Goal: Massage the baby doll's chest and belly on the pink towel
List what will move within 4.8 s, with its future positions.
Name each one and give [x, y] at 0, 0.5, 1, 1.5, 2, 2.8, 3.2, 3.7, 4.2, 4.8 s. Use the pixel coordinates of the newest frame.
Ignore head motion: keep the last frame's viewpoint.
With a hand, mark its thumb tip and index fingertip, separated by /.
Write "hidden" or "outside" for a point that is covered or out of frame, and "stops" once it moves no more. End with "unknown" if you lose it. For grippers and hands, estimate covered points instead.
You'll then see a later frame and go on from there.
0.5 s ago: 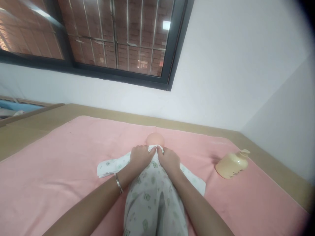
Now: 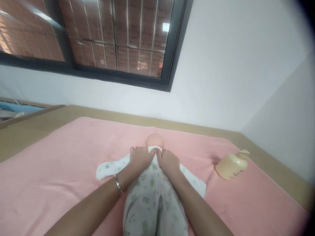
left hand: [154, 150]/[147, 158] [154, 150]/[147, 155] [149, 156]/[148, 160] [150, 156]/[149, 160] [149, 154]/[147, 159] [155, 158]/[150, 158] [155, 149]/[149, 155] stops

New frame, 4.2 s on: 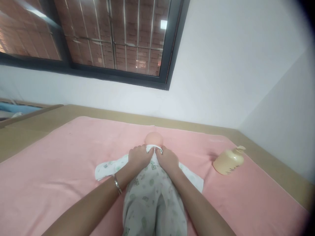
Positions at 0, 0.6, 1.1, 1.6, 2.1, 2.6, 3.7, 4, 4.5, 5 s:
baby doll in white patterned pajamas: [153, 181] [154, 181] [153, 181] [154, 181] [154, 180] [153, 180] [147, 177] [148, 178] stops
left hand: [153, 148]/[146, 152] [153, 147]/[147, 152] [153, 147]/[147, 152] [153, 147]/[148, 153] [154, 146]/[147, 152] [154, 146]/[147, 151] [180, 208]/[178, 194] [180, 208]/[178, 194] [179, 206]/[178, 195] [179, 205]/[177, 197]
right hand: [158, 148]/[161, 153] [158, 148]/[161, 153] [157, 148]/[160, 152] [158, 147]/[160, 152] [157, 147]/[160, 152] [158, 147]/[161, 152] [146, 162]/[143, 147] [146, 163]/[144, 148] [145, 163]/[144, 148] [146, 162]/[146, 146]

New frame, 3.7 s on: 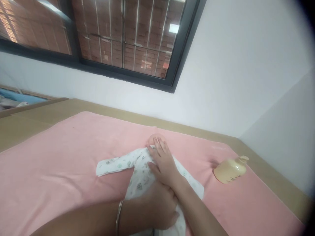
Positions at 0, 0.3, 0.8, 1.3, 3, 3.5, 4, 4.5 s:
baby doll in white patterned pajamas: [148, 178] [148, 179] [148, 180] [148, 181] [153, 179] [156, 160] [156, 169] [156, 169]
left hand: [180, 213]/[179, 198] [180, 213]/[178, 199] [179, 211]/[178, 199] [179, 210]/[178, 201] [140, 174]/[146, 180] [149, 147]/[149, 150] [142, 191]/[137, 164] outside/[133, 225]
right hand: [149, 163]/[147, 148] [148, 163]/[147, 148] [148, 164]/[148, 149] [149, 163]/[150, 147] [169, 177]/[161, 175] [167, 154]/[163, 149] [172, 183]/[175, 164] outside/[164, 222]

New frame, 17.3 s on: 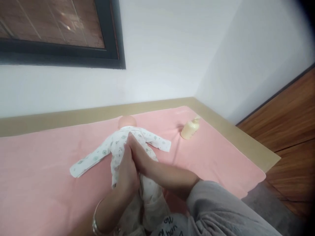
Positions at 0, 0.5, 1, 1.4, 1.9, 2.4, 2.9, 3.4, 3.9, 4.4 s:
baby doll in white patterned pajamas: [129, 164] [136, 162] [134, 160] [134, 161] [133, 161] [132, 161] [131, 160] [131, 160] [129, 158] [126, 156]
left hand: [127, 147]/[127, 137] [120, 136]/[123, 133] [135, 164]/[140, 160] [135, 163]/[140, 160] [135, 164]/[140, 162] [134, 164]/[139, 162] [135, 166]/[139, 163] [134, 166]/[139, 163] [133, 166]/[138, 164] [133, 165]/[139, 161]
right hand: [126, 145]/[118, 134] [141, 128]/[139, 117] [121, 145]/[118, 136] [120, 150]/[113, 150] [122, 157]/[116, 151] [120, 155]/[114, 152] [121, 158]/[118, 151] [121, 157]/[121, 146] [121, 154]/[122, 142] [121, 148]/[122, 136]

